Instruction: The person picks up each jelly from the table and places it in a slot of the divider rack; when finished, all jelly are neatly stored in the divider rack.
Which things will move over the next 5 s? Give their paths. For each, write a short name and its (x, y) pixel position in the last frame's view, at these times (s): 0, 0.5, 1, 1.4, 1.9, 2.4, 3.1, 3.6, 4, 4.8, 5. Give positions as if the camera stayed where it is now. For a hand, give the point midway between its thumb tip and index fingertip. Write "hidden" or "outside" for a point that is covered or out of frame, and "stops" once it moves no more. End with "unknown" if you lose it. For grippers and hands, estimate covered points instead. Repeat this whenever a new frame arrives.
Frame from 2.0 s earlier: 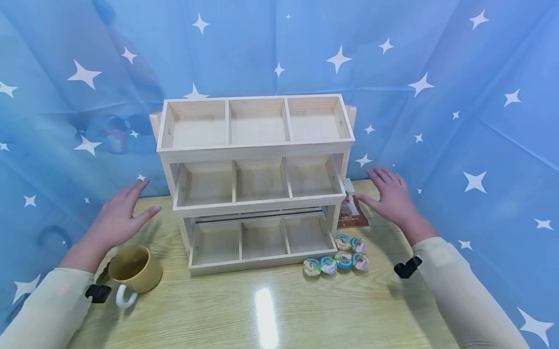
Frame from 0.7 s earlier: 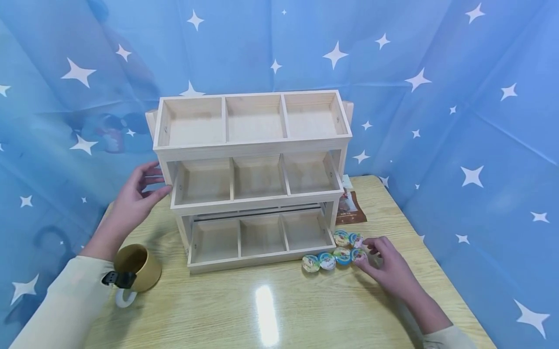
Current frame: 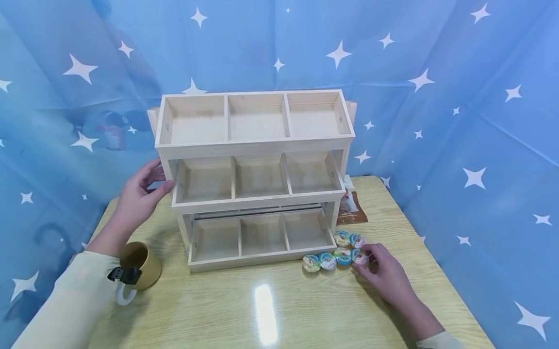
pink jelly cup: (360, 257) (363, 257) (355, 248) (329, 239) (284, 230) (245, 229) (212, 236) (203, 243) stops
right hand: (364, 259) (367, 260) (361, 251) (334, 242) (289, 234) (251, 232) (217, 238) (209, 246) stops

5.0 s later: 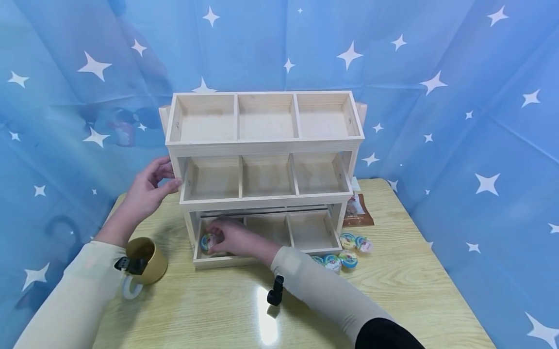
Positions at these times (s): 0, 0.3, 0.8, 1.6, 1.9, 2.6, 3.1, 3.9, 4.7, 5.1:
pink jelly cup: (363, 244) (363, 244) (363, 244) (363, 244) (363, 244) (368, 240) (345, 236) (290, 234) (250, 233) (238, 236)
right hand: (213, 243) (223, 237) (270, 252) (362, 237) (366, 238) (369, 238) (347, 236) (292, 236) (252, 235) (242, 238)

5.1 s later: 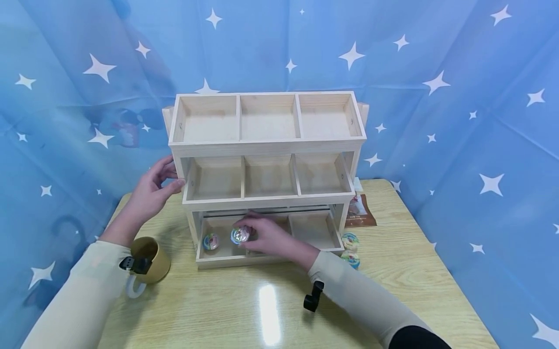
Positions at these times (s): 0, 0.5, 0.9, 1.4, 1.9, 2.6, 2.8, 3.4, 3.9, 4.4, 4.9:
pink jelly cup: (240, 236) (231, 240) stops
right hand: (244, 238) (233, 244) (231, 245) (232, 246) (232, 246) (271, 242) (296, 244) (346, 255) (355, 261) stops

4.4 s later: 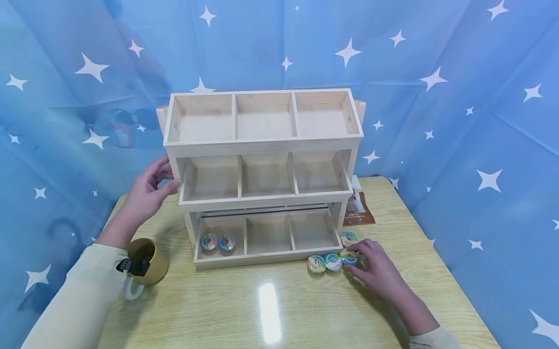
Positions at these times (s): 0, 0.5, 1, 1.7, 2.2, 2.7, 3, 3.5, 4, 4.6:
yellow and blue jelly cup: (349, 258) (349, 259) (353, 260) (330, 241) (297, 235) (269, 236) (260, 235) (257, 238) stops
right hand: (353, 261) (353, 262) (357, 263) (333, 246) (301, 239) (272, 239) (264, 240) stops

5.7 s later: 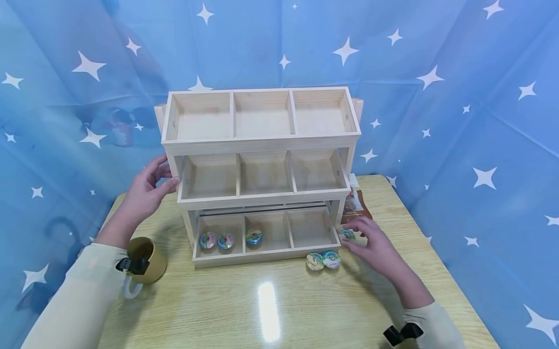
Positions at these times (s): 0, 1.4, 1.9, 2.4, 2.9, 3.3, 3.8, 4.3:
yellow and blue jelly cup: (346, 236) (348, 238) (350, 236) (342, 233) (315, 234) (293, 232) (277, 232) (272, 234)
right hand: (349, 237) (351, 239) (355, 238) (346, 234) (317, 235) (296, 234) (279, 234) (274, 235)

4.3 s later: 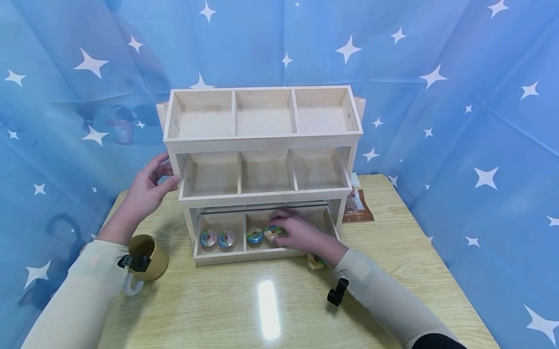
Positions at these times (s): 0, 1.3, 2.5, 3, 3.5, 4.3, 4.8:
right hand: (275, 233) (277, 233) (337, 258) (339, 259) (337, 263) (339, 266) (340, 253)

